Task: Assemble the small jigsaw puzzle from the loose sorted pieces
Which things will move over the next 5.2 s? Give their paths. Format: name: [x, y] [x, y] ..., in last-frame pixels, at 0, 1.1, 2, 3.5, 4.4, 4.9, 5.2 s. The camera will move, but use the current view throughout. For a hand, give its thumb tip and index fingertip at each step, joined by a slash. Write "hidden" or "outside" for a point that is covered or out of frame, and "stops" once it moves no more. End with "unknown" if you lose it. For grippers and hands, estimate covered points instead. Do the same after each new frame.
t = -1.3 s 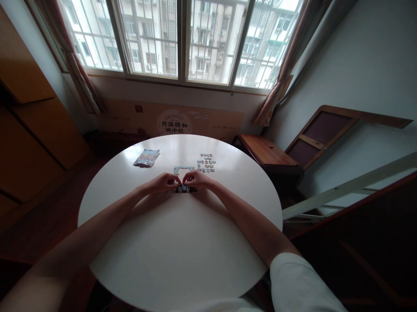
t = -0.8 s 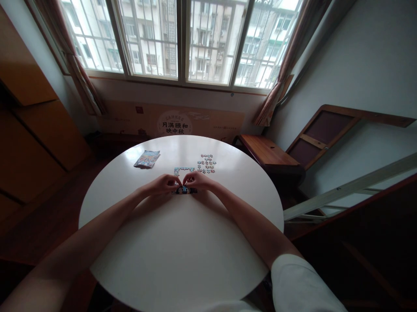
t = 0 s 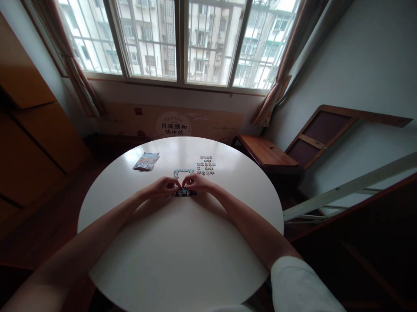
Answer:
left hand: [180, 189]/[180, 190] [179, 190]/[180, 190] [180, 190]/[180, 190] [180, 190]/[180, 190] [180, 190]/[174, 191] stops
right hand: [186, 187]/[183, 188] [186, 187]/[183, 188] [186, 187]/[183, 187] [186, 187]/[182, 187] [191, 177]/[188, 178] [190, 182]/[187, 182] [190, 182]/[187, 182]

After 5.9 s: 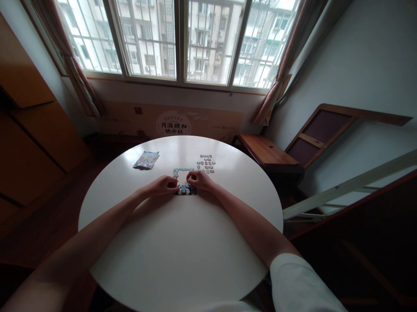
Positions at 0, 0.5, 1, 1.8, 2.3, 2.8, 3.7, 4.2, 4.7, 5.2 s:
right hand: [190, 180]/[187, 181] [190, 180]/[187, 181] [190, 180]/[187, 181] [200, 167]/[197, 166] [217, 165]/[217, 166] [216, 166]/[215, 167] [216, 166]/[215, 167] [202, 171]/[201, 170] [200, 174]/[198, 173] [199, 174]/[199, 173]

